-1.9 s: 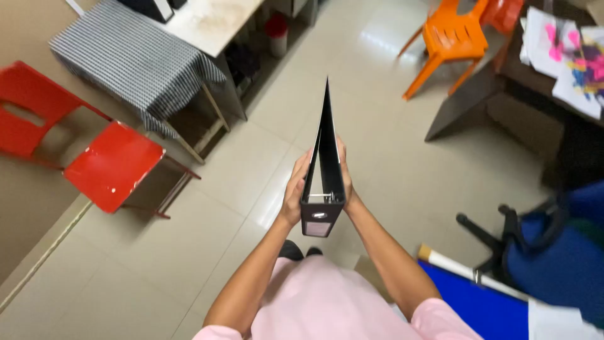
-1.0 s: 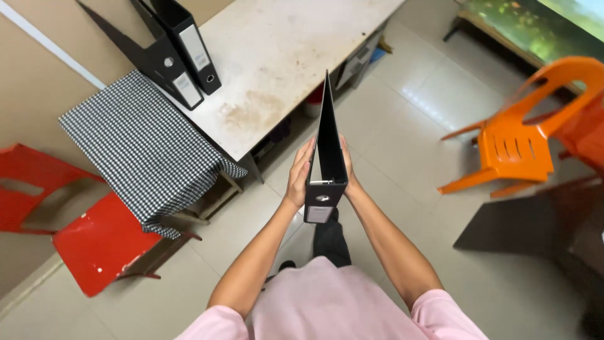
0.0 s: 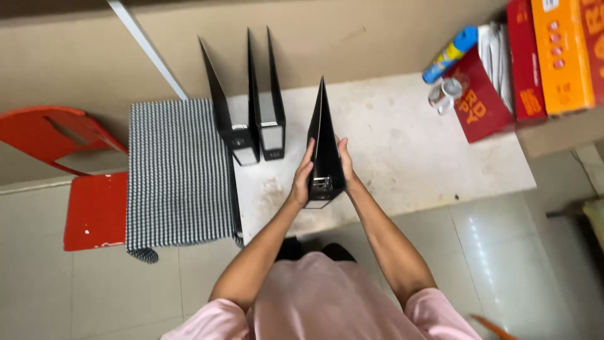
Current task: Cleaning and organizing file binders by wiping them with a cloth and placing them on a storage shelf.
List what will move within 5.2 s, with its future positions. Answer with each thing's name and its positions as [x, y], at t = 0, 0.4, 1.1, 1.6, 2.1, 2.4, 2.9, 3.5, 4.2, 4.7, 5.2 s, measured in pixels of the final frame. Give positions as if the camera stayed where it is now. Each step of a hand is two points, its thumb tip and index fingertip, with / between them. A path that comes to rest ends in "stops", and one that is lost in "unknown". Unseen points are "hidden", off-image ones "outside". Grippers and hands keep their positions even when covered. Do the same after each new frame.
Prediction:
black lever-arch binder: [324, 156] [323, 110] [309, 94] [303, 84] [291, 87] [289, 84] [294, 89] [283, 80] [285, 80] [288, 86] [292, 84]
black lever-arch binder with splayed covers: [235, 115] [235, 115] [235, 115] [245, 109] [247, 109] [245, 106] [245, 108] [241, 98] [243, 95] [241, 94] [241, 99]
black lever-arch binder with upside-down spine: [269, 111] [269, 111] [269, 111] [272, 105] [274, 106] [273, 105] [275, 107] [270, 103] [272, 101] stops
left hand: [311, 163]/[312, 140] [319, 115]/[313, 96] [308, 123]/[293, 92] [235, 109]/[222, 91] [231, 118]/[224, 95] [227, 114]/[218, 90] [235, 107]/[217, 88] [252, 98]/[246, 102] [254, 93]/[246, 93] [257, 94]/[245, 92] [231, 95]/[217, 89]
right hand: [346, 137]/[321, 130] [327, 98]/[318, 89] [313, 76]/[308, 66] [312, 79]/[304, 75] [298, 81]/[292, 70] [296, 78]/[289, 72] [303, 86]/[299, 78] [271, 83]/[282, 61] [285, 84]/[299, 61] [300, 82]/[309, 73] [305, 88]/[311, 95]

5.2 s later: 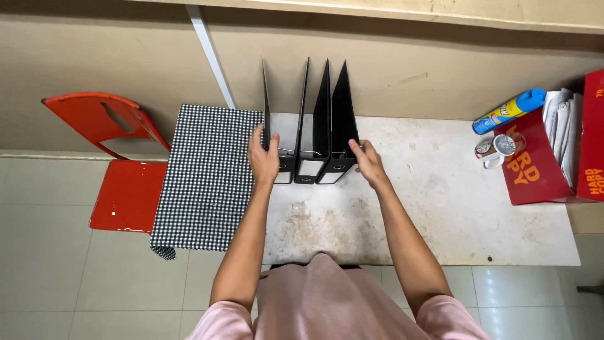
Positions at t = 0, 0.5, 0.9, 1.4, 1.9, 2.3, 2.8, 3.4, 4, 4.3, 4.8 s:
left hand: [275, 135]/[261, 125] [274, 141]/[266, 126] [261, 155]/[261, 147] [246, 230]/[233, 228] outside outside outside outside outside outside outside
right hand: [352, 139]/[356, 144] [355, 140]/[351, 149] [370, 151]/[360, 156] [285, 207]/[288, 199] outside outside outside outside outside outside outside

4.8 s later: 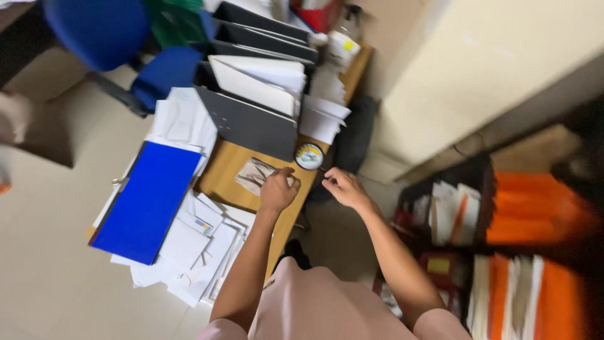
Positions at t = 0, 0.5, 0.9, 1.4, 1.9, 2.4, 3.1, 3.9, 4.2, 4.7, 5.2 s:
black binder filled with papers: [253, 106] [253, 106] [306, 140] [300, 136] [298, 134] [309, 126] [311, 129] [305, 127] [307, 128] [296, 119] [278, 121]
left hand: [297, 179]/[292, 170] [313, 178]/[300, 156] [345, 196]/[311, 167] [327, 187]/[312, 157] [330, 190]/[327, 158] [321, 189]/[320, 165] [327, 190]/[324, 163] [327, 180]/[320, 156] [329, 185]/[321, 159] [303, 181]/[302, 160] [276, 185]/[256, 145]
right hand: [324, 181]/[328, 176] [341, 156]/[364, 125] [336, 177]/[369, 140] [333, 169]/[360, 135] [328, 165]/[341, 149] [340, 149]/[343, 145] [347, 153]/[349, 151] [340, 152]/[345, 146] [343, 144]/[345, 135] [326, 162]/[328, 152] [300, 160]/[320, 131]

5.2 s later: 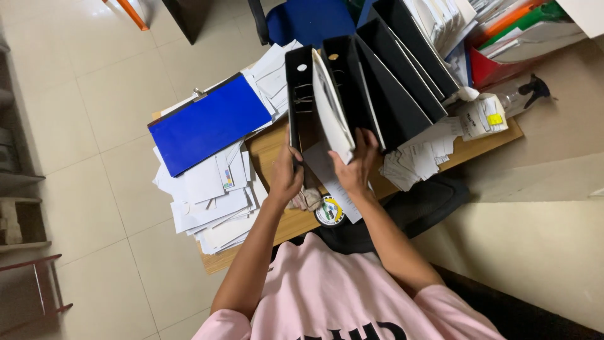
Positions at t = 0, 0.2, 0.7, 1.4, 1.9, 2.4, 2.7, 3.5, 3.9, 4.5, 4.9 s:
black binder filled with papers: [316, 106] [320, 104] [322, 98] [315, 105] [308, 108] [288, 97] [276, 99] [279, 115] [265, 120] [277, 134] [298, 129]
beige wiping cloth: [306, 198] [306, 198] [306, 198] [306, 198] [306, 198] [306, 198] [306, 198] [306, 198] [317, 184] [316, 141] [317, 136]
left hand: [294, 170]/[287, 125] [294, 168]/[287, 128] [297, 161]/[298, 157] [280, 157]/[282, 122] [278, 156]/[276, 154] [293, 153]/[274, 115] [300, 159]/[273, 113] [279, 154]/[265, 139] [261, 157]/[251, 148] [276, 178]/[261, 166] [303, 190]/[280, 165]
right hand: [326, 152]/[355, 128] [338, 148]/[357, 137] [337, 150]/[362, 120] [336, 161]/[360, 140] [319, 157]/[337, 129] [299, 144]/[306, 119] [298, 161]/[294, 117] [321, 159]/[304, 153] [313, 189]/[330, 172] [326, 151]/[320, 132] [306, 147]/[308, 151]

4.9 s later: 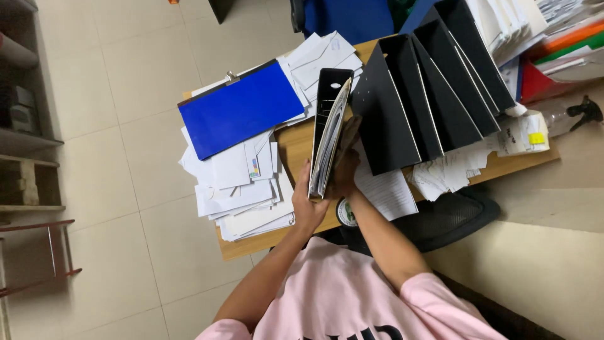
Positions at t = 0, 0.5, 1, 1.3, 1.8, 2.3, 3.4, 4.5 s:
black binder filled with papers: [330, 130] [326, 133] [331, 133] [342, 123] [335, 114] [341, 112] [312, 171] [285, 210]
beige wiping cloth: [349, 140] [352, 105] [357, 123] [373, 94] [355, 137] [361, 109] [384, 157] [283, 185]
left hand: [327, 191]/[309, 164] [319, 189]/[310, 162] [322, 189]/[316, 163] [329, 182]/[324, 152] [326, 179]/[314, 145] [332, 163]/[321, 141] [259, 156]/[256, 155] [230, 166]/[245, 156]
right hand: [334, 147]/[334, 151] [351, 109]/[342, 101] [354, 125]/[344, 113] [351, 115]/[351, 100] [353, 110]/[352, 97] [345, 122]/[333, 120] [386, 140]/[365, 142] [290, 187]/[288, 167]

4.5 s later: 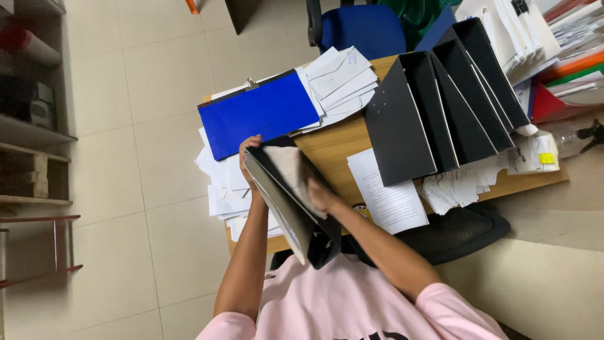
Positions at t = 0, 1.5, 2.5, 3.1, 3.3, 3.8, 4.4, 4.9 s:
black binder filled with papers: [293, 200] [294, 190] [311, 221] [320, 214] [329, 217] [358, 218] [335, 209] [317, 288]
beige wiping cloth: [294, 172] [325, 177] [380, 198] [373, 184] [353, 228] [378, 221] [392, 234] [392, 234]
left hand: [242, 154]/[256, 145] [225, 131]/[240, 144] [202, 209]/[226, 220] [216, 214]/[243, 214] [237, 213]/[260, 208] [323, 225]/[301, 200] [286, 210]/[279, 205] [239, 294]/[231, 273]
right hand: [298, 180]/[296, 161] [329, 178]/[320, 176] [391, 203]/[386, 191] [390, 192]/[370, 204] [358, 195]/[346, 197] [387, 203]/[389, 195] [401, 202]/[406, 189] [365, 299]/[364, 266]

